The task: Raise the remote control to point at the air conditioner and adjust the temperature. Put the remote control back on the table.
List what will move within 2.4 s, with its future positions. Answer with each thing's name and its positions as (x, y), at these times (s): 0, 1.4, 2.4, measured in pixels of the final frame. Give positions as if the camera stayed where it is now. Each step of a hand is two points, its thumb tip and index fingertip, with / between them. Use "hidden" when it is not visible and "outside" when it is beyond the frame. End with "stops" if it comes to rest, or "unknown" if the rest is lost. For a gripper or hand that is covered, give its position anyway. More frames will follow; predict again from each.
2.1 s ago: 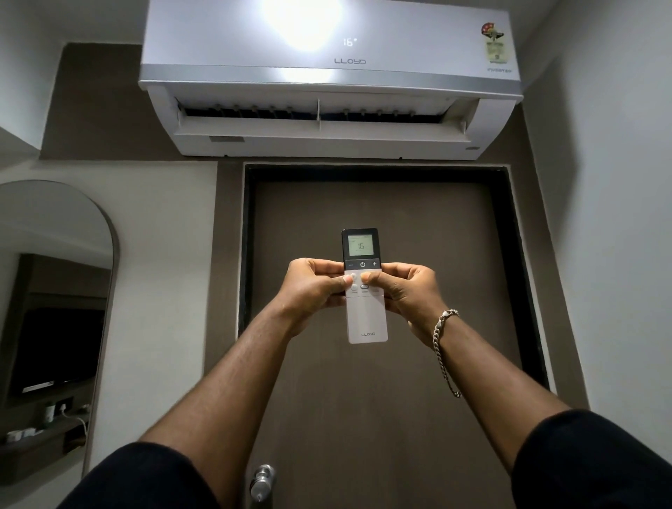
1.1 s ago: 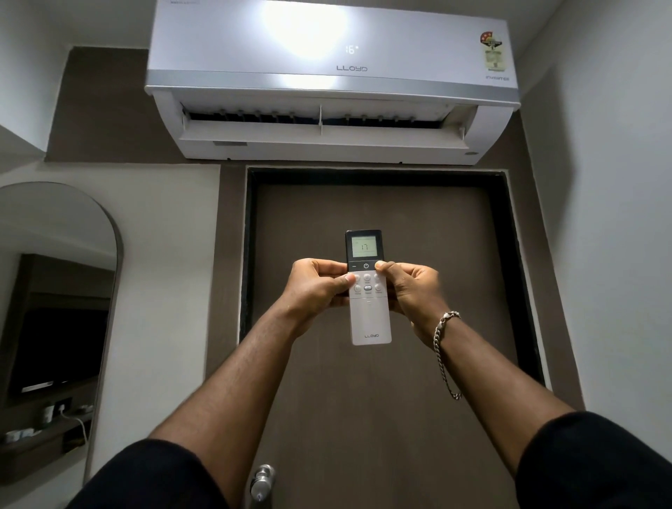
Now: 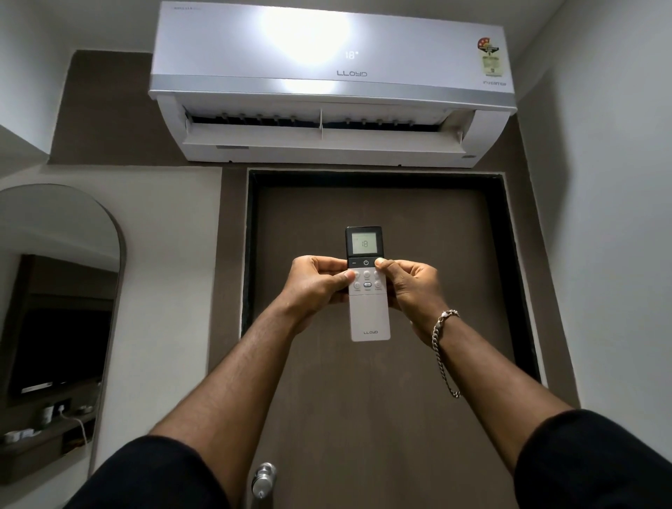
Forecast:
white and black air conditioner remote: (368, 283) (447, 401) hidden
left hand: (355, 274)/(352, 270) (440, 401)/(435, 396) unknown
right hand: (378, 261)/(374, 275) (467, 396)/(462, 405) unknown

